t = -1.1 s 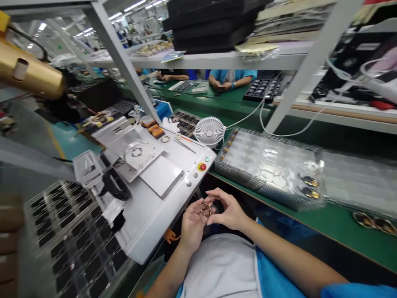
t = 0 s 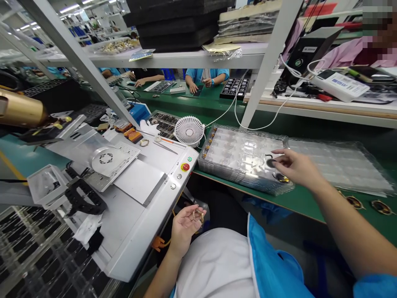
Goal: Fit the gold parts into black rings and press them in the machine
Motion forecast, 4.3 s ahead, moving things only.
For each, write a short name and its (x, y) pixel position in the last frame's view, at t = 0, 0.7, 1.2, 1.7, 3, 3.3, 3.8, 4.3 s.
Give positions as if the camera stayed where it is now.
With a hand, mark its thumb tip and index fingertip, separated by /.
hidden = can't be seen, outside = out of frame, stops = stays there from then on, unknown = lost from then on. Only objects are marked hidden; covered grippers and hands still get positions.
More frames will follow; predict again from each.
gold watch ring: (198, 215) (191, 230) (172, 234) (191, 225) (177, 221) (176, 226) (177, 225) (175, 220)
black round display with gold flex cable: (271, 162) (180, 206) (157, 215) (156, 203) (159, 232) (163, 233) (165, 231) (163, 226)
left hand: (200, 222)/(197, 206) (189, 244)/(189, 204) (168, 243)/(169, 209) (199, 233)/(179, 203) (183, 235)/(173, 214) (183, 238)/(170, 218) (182, 238)/(169, 219) (181, 230)/(169, 216)
right hand: (269, 162)/(268, 156) (194, 202)/(191, 208) (161, 172)/(164, 171) (171, 206)/(170, 198) (173, 229)/(186, 216) (173, 229)/(184, 215) (174, 229)/(182, 214) (165, 227)/(182, 220)

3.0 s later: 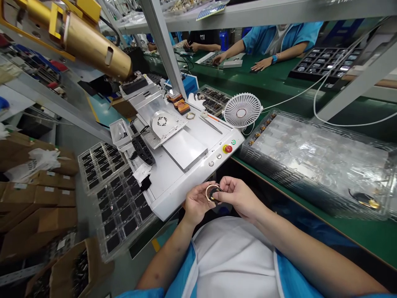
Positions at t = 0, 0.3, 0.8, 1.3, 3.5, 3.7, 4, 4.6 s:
left hand: (216, 206)/(209, 185) (214, 208)/(206, 188) (214, 208)/(205, 188) (214, 201)/(205, 186) (228, 201)/(227, 195) (228, 207)/(227, 199) (193, 203)/(191, 199) (152, 227)/(139, 210)
right hand: (211, 197)/(223, 192) (210, 198)/(221, 190) (210, 198)/(219, 188) (204, 193)/(216, 193) unknown

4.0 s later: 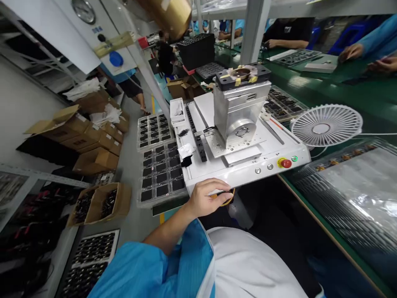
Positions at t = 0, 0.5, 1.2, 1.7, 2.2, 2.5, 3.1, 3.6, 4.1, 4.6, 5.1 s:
gold watch ring: (242, 72) (242, 72) (242, 72) (242, 72) (242, 72) (242, 72) (296, 44) (305, 168) (284, 176) (283, 209) (281, 211)
gold watch ring: hidden hidden hidden (170, 150) (177, 131) (188, 100) (247, 69) (243, 66) (253, 53) (253, 53) hidden
left hand: (232, 196)/(232, 192) (178, 197)/(171, 179) (164, 140)/(161, 135) (171, 152)/(174, 150) (175, 140)/(175, 133) (198, 98)/(200, 77) (253, 59)/(248, 61) (246, 104)/(244, 78) (247, 181)/(247, 168) (273, 217)/(272, 201) (280, 217)/(275, 203)

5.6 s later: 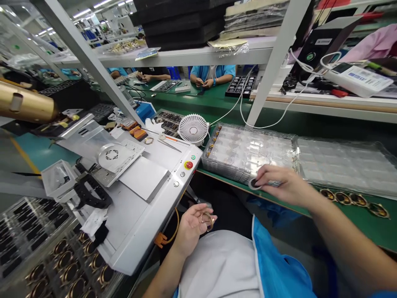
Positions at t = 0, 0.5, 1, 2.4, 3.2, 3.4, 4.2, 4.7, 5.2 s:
gold watch ring: (205, 219) (202, 232) (195, 231) (192, 228) (183, 223) (180, 218) (180, 224) (181, 224) (174, 218)
black round display with gold flex cable: (255, 184) (198, 200) (191, 205) (179, 203) (185, 207) (179, 220) (178, 225) (179, 225) (173, 219)
left hand: (206, 227)/(206, 206) (202, 246)/(197, 202) (196, 243)/(193, 203) (203, 239)/(184, 210) (187, 234)/(176, 212) (183, 231)/(175, 211) (188, 236)/(173, 217) (187, 235)/(174, 218) (179, 227)/(168, 214)
right hand: (259, 184)/(258, 189) (202, 196)/(197, 190) (200, 202)/(198, 208) (179, 202)/(185, 200) (184, 209)/(192, 207) (179, 221)/(190, 217) (178, 227)/(188, 216) (172, 230)/(185, 222) (167, 223)/(180, 214)

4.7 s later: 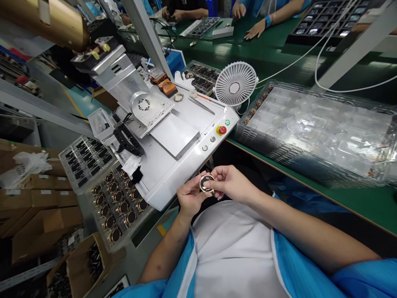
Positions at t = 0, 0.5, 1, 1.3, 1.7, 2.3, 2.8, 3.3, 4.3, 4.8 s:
gold watch ring: (207, 184) (201, 177) (198, 179) (200, 175) (201, 176) (212, 180) (393, 193) (382, 189) stops
black round display with gold flex cable: (207, 184) (201, 177) (198, 179) (200, 175) (201, 176) (212, 180) (393, 193) (382, 189) stops
clear plastic tray: (315, 128) (315, 128) (315, 128) (315, 128) (315, 128) (315, 128) (315, 128) (315, 128) (331, 118) (335, 117)
left hand: (212, 194)/(200, 177) (204, 186)/(194, 172) (204, 187)/(188, 166) (208, 183)/(188, 163) (209, 183)/(191, 164) (214, 188)/(199, 168) (232, 195)/(236, 190) (226, 189)/(222, 187) stops
right hand: (199, 187)/(211, 183) (195, 179)/(206, 175) (192, 134)/(203, 138) (199, 175)/(209, 175) (201, 176)/(208, 177) (212, 176)/(219, 175) (385, 187)/(380, 188) (396, 169)/(378, 173) (370, 150)/(371, 151) (369, 152)/(370, 156)

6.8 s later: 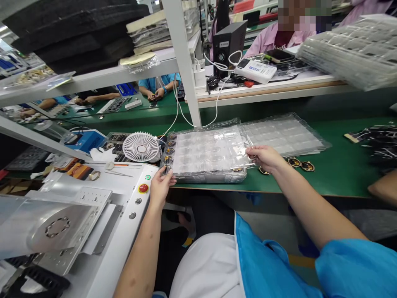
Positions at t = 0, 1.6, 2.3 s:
clear plastic tray: (208, 151) hidden (276, 136)
left hand: (172, 169)/(167, 166) (199, 227)/(196, 228) (208, 219)/(206, 217)

